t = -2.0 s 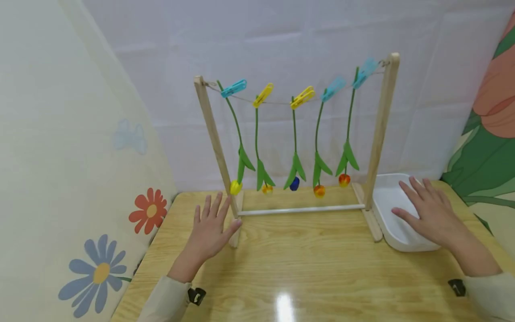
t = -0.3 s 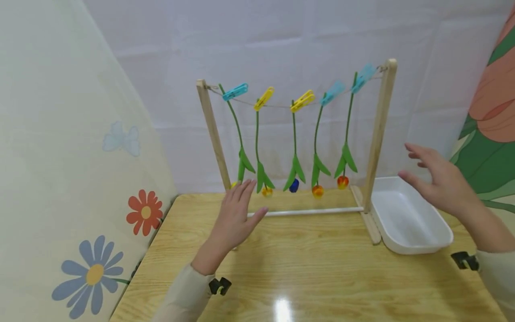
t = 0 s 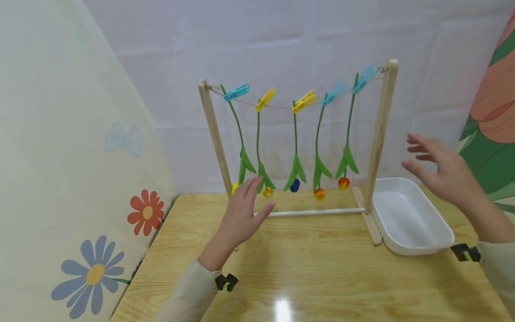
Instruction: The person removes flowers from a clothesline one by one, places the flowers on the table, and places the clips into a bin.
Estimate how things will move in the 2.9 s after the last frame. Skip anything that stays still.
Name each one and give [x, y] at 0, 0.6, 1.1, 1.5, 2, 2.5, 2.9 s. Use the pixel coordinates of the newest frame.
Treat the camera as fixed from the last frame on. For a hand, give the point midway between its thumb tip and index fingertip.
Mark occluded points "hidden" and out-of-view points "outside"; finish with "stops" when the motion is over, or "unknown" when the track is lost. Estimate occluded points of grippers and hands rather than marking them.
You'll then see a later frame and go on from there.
left hand: [252, 189] [260, 178] [274, 171] [283, 168] [296, 161] [307, 152] [319, 143]
right hand: [384, 149] [387, 130] [385, 116] [385, 101] [389, 84] [386, 69] [374, 63]

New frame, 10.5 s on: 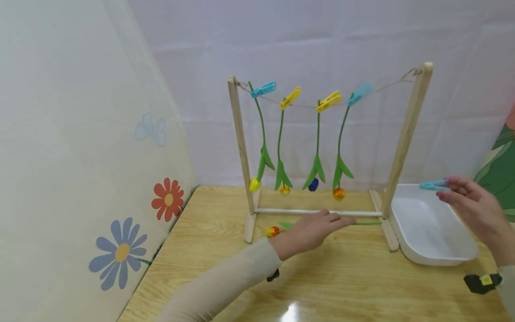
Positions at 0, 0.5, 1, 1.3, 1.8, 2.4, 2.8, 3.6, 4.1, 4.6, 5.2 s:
light blue clothespin: [435, 186] [433, 191] [432, 197] [430, 199] [427, 202] [423, 207] [423, 207] [410, 233] stops
left hand: [321, 221] [321, 226] [318, 227] [318, 227] [319, 229] [321, 231] [322, 232] [322, 232] [321, 229] [317, 222] [316, 209]
right hand: [424, 186] [423, 191] [422, 197] [421, 200] [416, 202] [407, 202] [409, 202] [409, 201] [407, 199] [403, 190] [403, 175]

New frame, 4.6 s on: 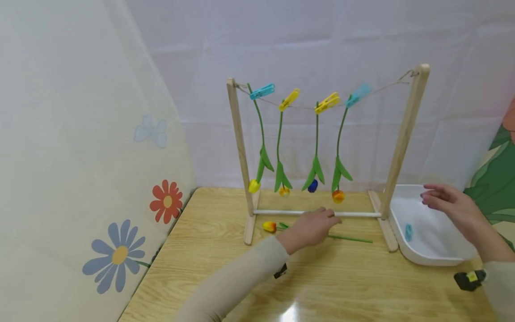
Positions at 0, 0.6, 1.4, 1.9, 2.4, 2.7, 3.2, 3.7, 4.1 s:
left hand: [316, 223] [315, 210] [314, 193] [315, 180] [313, 164] [315, 158] [315, 149] [317, 140] [322, 132]
right hand: [402, 191] [401, 176] [396, 152] [392, 143] [387, 135] [382, 127] [375, 116] [369, 106] [366, 93]

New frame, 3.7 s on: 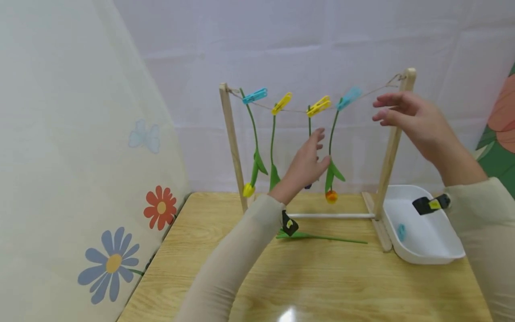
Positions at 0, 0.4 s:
right hand: [359, 109] [356, 96]

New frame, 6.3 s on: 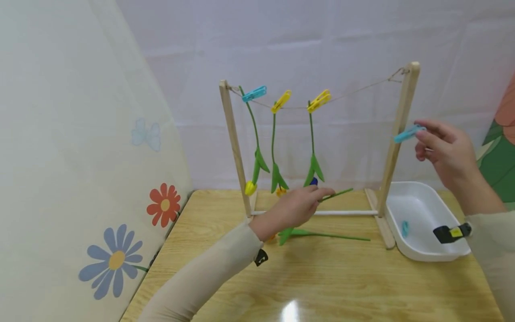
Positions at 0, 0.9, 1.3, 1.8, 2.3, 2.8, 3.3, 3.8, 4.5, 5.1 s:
orange tulip: [307, 208] [315, 231] [316, 235] [318, 238] [320, 239] [319, 240] [319, 241] stops
light blue clothespin: [409, 134] [421, 145] [426, 149] [427, 161] [425, 175] [421, 183] [421, 193] [405, 217] stops
left hand: [309, 198] [323, 224] [326, 232] [329, 238] [331, 241] [331, 242] [331, 244] [332, 243] [322, 231] [317, 211]
right hand: [395, 130] [408, 139] [411, 144] [413, 157] [411, 168] [406, 176] [406, 178] [405, 176] [405, 164] [395, 154]

